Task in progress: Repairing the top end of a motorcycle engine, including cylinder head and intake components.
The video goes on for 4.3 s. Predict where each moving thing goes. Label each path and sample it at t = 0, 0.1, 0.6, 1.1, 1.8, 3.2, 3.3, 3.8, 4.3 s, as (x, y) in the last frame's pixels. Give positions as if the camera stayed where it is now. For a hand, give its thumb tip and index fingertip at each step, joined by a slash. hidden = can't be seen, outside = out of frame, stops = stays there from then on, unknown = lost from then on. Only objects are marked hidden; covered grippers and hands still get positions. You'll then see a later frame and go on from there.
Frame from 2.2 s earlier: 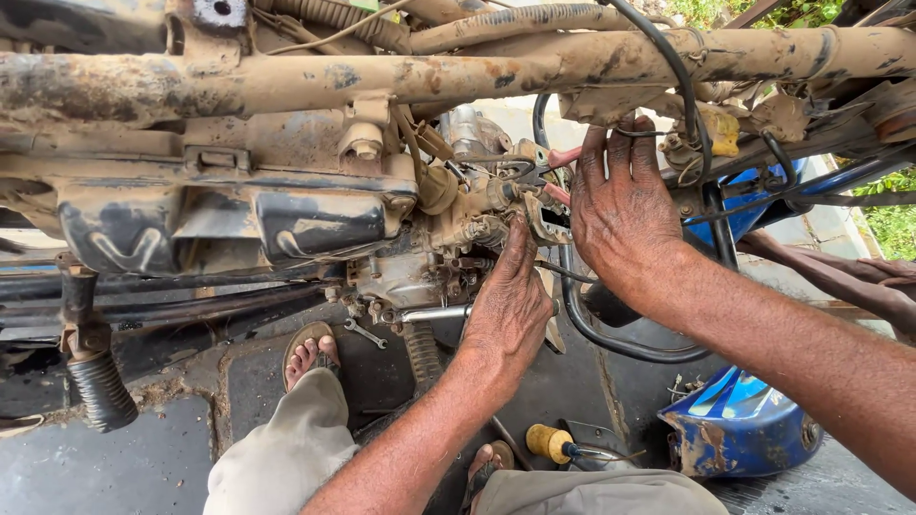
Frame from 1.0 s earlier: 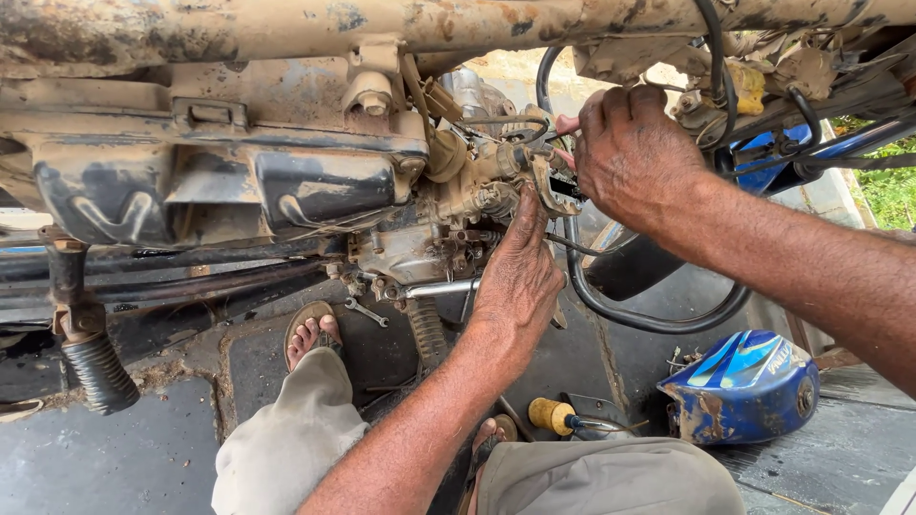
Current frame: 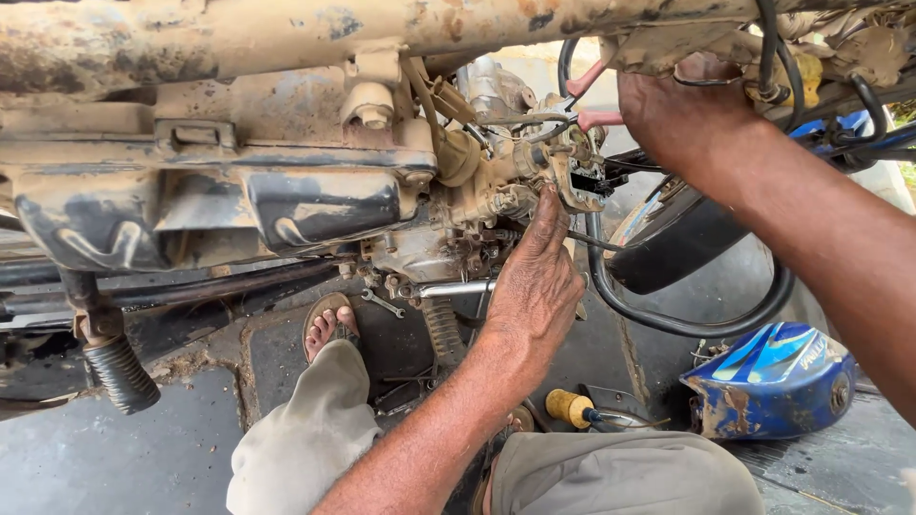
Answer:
red-handled pliers: (580, 106) (583, 118) (582, 123) (579, 128) (583, 125) (578, 133) stops
left hand: (549, 289)/(539, 257) (548, 289)/(537, 258) (550, 291)/(540, 258) (551, 286)/(544, 241) (580, 220)/(570, 175) (590, 216)/(572, 162) (589, 216)/(571, 165) (592, 221)/(573, 174) (602, 223)/(582, 163)
right hand: (619, 86)/(606, 46) (606, 126)/(641, 84) (635, 145)/(656, 90) (606, 151)/(657, 97) (625, 156)/(650, 97) (634, 170)/(631, 112) (640, 175)/(631, 117) (639, 186)/(626, 121) (631, 185)/(626, 130)

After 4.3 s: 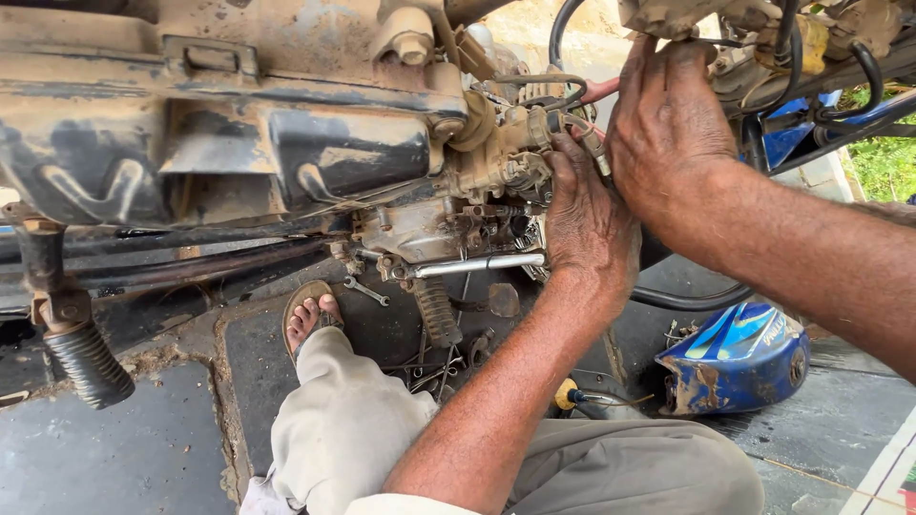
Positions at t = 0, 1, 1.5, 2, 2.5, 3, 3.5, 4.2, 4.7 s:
red-handled pliers: (585, 109) (582, 114) (605, 112) (601, 126) (596, 114) (565, 90) (566, 72) (569, 63) (569, 56)
left hand: (616, 202)/(598, 139) (616, 208)/(614, 151) (615, 206)/(606, 155) (613, 206)/(612, 140) (601, 220)/(594, 158) (588, 212)/(573, 154) (581, 224)/(570, 173) (585, 220)/(573, 169) (582, 234)/(571, 198)
right hand: (652, 161)/(649, 104) (649, 156)/(626, 92) (638, 169)/(640, 91) (695, 257)/(717, 249) (603, 164)/(627, 92) (639, 54)/(594, 17) (647, 37)/outside outside outside

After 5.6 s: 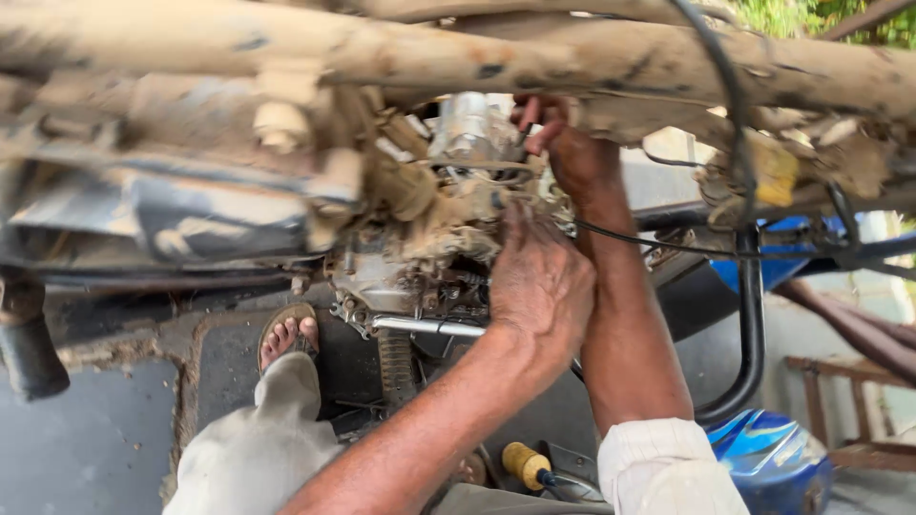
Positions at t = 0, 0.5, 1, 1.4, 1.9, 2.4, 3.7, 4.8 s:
red-handled pliers: (532, 132) (452, 177) (430, 167) (442, 171) (464, 167) (478, 149) (539, 134) (557, 140)
left hand: (558, 282)/(546, 236) (548, 291)/(548, 225) (549, 285)/(551, 235) (544, 280)/(547, 233) (532, 285)/(544, 235) (527, 291)/(539, 233) stops
right hand: (538, 117)/(532, 123) (459, 128)/(464, 115) (440, 136)/(450, 103) (443, 103)/(462, 76) (469, 100)/(489, 72) (493, 100)/(513, 82) (558, 97)/(545, 127) (621, 99)/(611, 83)

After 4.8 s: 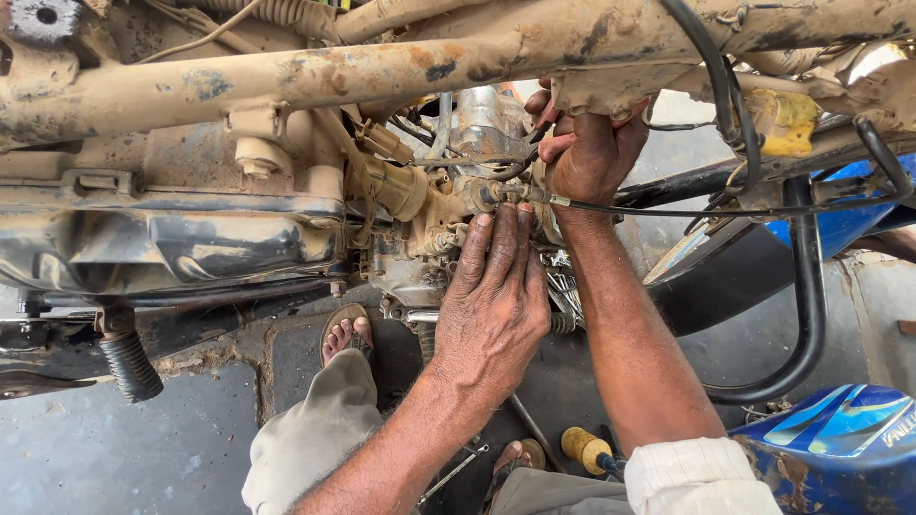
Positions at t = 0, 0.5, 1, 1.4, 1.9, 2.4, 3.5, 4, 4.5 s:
red-handled pliers: (542, 139) (543, 140) (538, 134) (528, 122) (513, 115) (542, 130) stops
left hand: (518, 297)/(521, 229) (525, 295)/(522, 230) (525, 294)/(523, 227) (525, 289)/(523, 226) (526, 286)/(526, 223) (530, 291)/(526, 225) (531, 289)/(523, 223) (528, 282)/(524, 217) (529, 280)/(522, 218)
right hand: (591, 92)/(582, 77) (593, 90)/(579, 79) (600, 75)/(581, 72) (555, 62)/(543, 78) (534, 49)/(514, 74) (571, 73)/(557, 124) (611, 71)/(611, 55) (612, 73)/(575, 88) (603, 76)/(573, 89)

